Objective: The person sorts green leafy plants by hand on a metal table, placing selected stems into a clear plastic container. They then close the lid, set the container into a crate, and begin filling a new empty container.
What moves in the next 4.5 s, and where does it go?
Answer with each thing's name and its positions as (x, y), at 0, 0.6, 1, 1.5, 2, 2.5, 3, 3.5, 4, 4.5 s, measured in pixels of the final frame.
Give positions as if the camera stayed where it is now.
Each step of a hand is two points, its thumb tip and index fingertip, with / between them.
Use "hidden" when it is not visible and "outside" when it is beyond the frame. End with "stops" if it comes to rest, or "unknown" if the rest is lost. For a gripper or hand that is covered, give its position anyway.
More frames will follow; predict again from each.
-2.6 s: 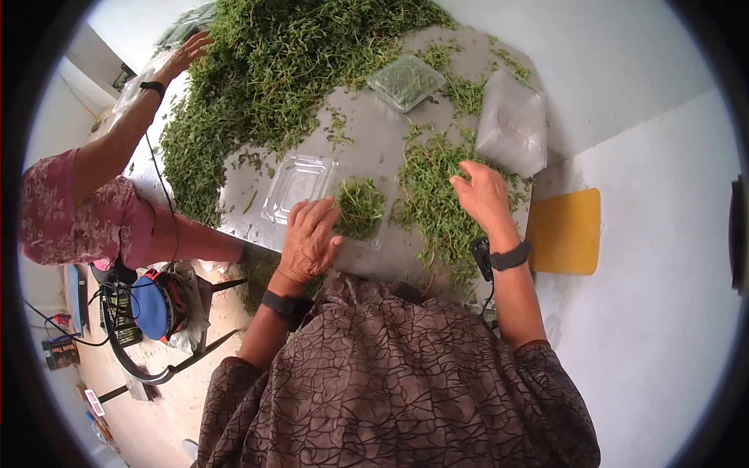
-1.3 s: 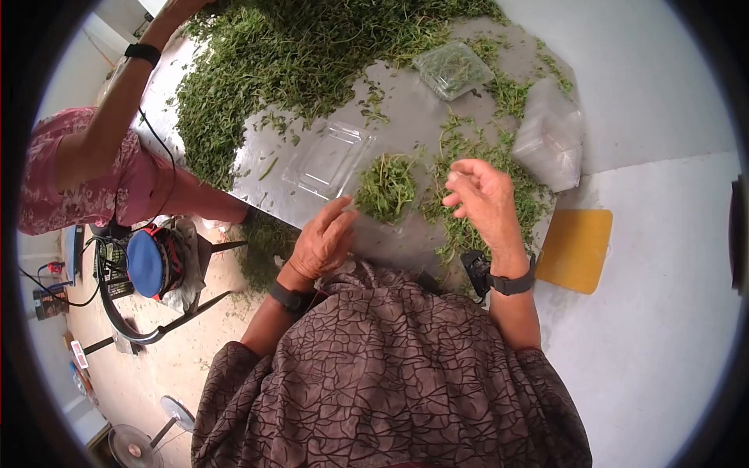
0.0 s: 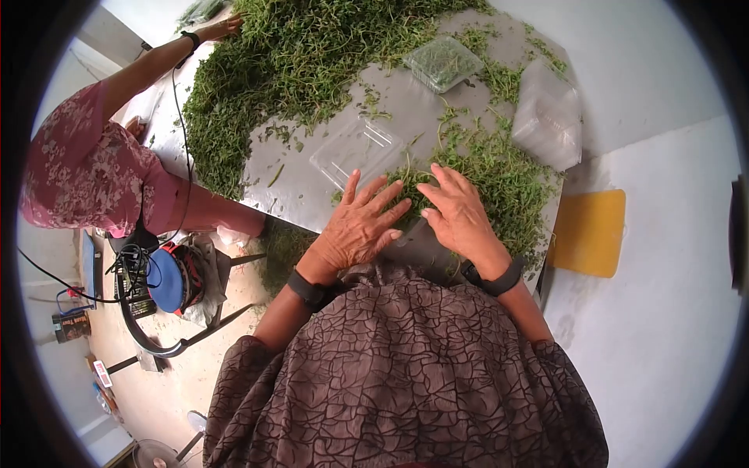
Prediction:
leafy green sprig: hidden hidden hidden hidden hidden hidden hidden (517, 191) (516, 178) (461, 172)
left hand: (400, 233)/(403, 203) (401, 212)/(405, 189) (389, 206)/(393, 191) (400, 203)/(409, 183) (387, 215)/(391, 195) (387, 228)/(390, 205) (357, 223)/(371, 205) (347, 212)/(363, 194) (349, 212)/(351, 182) (350, 212)/(351, 182)
right hand: (429, 210)/(426, 188) (421, 209)/(430, 200) (418, 214)/(431, 213) (419, 212)/(427, 202) (417, 219)/(417, 204) (452, 202)/(452, 195) (508, 212)/(514, 194) (523, 191)/(524, 183) (532, 177)/(530, 169) (503, 176)/(495, 163)

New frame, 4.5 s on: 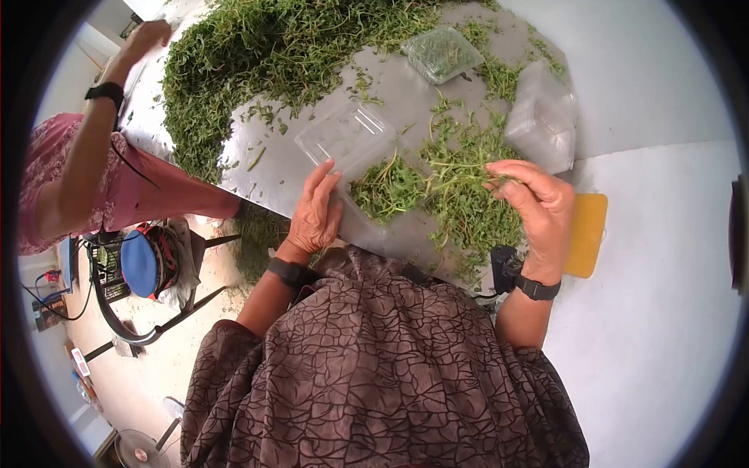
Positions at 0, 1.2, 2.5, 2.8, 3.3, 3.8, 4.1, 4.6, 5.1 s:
left hand: (334, 202)/(338, 171) (379, 192)/(400, 176) (395, 236)/(407, 204) (396, 240)/(405, 203) (400, 245)/(415, 192) (406, 236)/(411, 191) (365, 215)/(376, 166) (361, 241)/(370, 198) (376, 243)/(385, 212)
right hand: (501, 184)/(495, 169) (450, 215)/(452, 204) (431, 190)/(430, 160) (423, 192)/(417, 168) (451, 190)/(456, 164) (434, 203)/(435, 180) (442, 219)/(441, 193) (417, 218)/(423, 204) (427, 221)/(429, 205)

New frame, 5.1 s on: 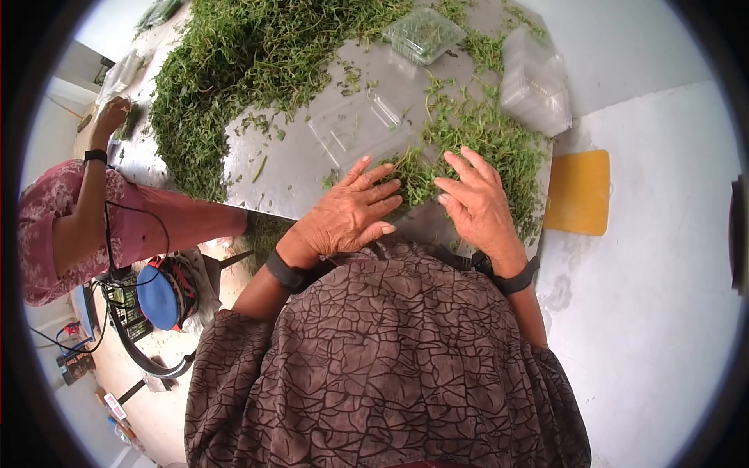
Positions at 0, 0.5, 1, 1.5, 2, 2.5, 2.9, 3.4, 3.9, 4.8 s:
open clear plastic clamshell container: (380, 154) (375, 153) (372, 154) (380, 155) (388, 154) (387, 152) (391, 152) (385, 149) (386, 150) (396, 146)
thin pale plant stem: hidden hidden (412, 171) (435, 167) (522, 268) hidden hidden hidden hidden hidden
left hand: (396, 230)/(399, 198) (396, 229)/(396, 201) (400, 222)/(404, 189) (397, 219)/(400, 192) (405, 223)/(419, 189) (412, 219)/(419, 189) (392, 213)/(399, 178) (406, 226)/(408, 190) (416, 218)/(422, 185) (372, 211)/(381, 183)
right hand: (442, 200)/(441, 184) (422, 182)/(418, 180) (424, 178)/(421, 174) (462, 178)/(460, 175) (529, 275)/(528, 270) (513, 294)/(517, 291) (531, 252)/(534, 245) (479, 212)/(483, 198) (504, 196)/(507, 182) (516, 174)/(516, 172)

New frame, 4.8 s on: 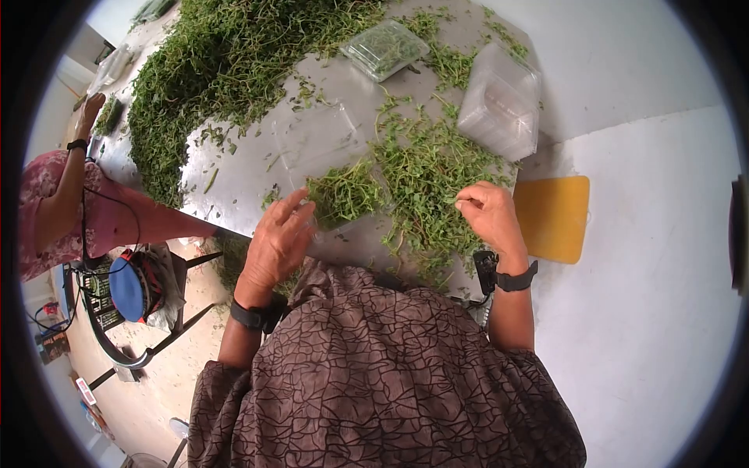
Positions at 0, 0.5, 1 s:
left hand: (305, 231)/(312, 205) (294, 211)/(298, 187) (291, 208)/(292, 192)
right hand: (464, 201)/(463, 199) (462, 176)/(470, 184) (472, 179)/(475, 180)

